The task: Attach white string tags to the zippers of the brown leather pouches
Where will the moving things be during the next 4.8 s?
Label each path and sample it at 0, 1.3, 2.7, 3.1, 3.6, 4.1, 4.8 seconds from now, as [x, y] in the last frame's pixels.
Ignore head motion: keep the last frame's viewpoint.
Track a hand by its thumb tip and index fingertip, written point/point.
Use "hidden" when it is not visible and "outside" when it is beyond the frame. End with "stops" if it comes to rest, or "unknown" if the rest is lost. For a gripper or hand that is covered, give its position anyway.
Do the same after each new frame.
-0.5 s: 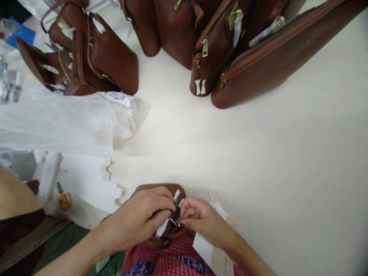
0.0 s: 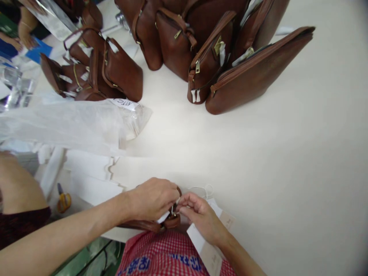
brown leather pouch: [154, 221] [129, 241] [127, 237] [127, 235] [130, 233] stops
white paper string tag: [209, 244] [196, 263] [206, 258] [184, 254] [185, 257] stops
left hand: [171, 202]/[170, 210] [182, 241]/[182, 257] [177, 229]/[185, 232] [181, 232]/[187, 241] [179, 227]/[182, 237] [177, 226]/[181, 236] [177, 223]/[180, 232]
right hand: [179, 210]/[180, 207] [177, 223]/[180, 208] [198, 233]/[198, 224] [193, 241]/[194, 229] [193, 238]/[194, 226] [192, 240]/[192, 227] [189, 241]/[190, 228]

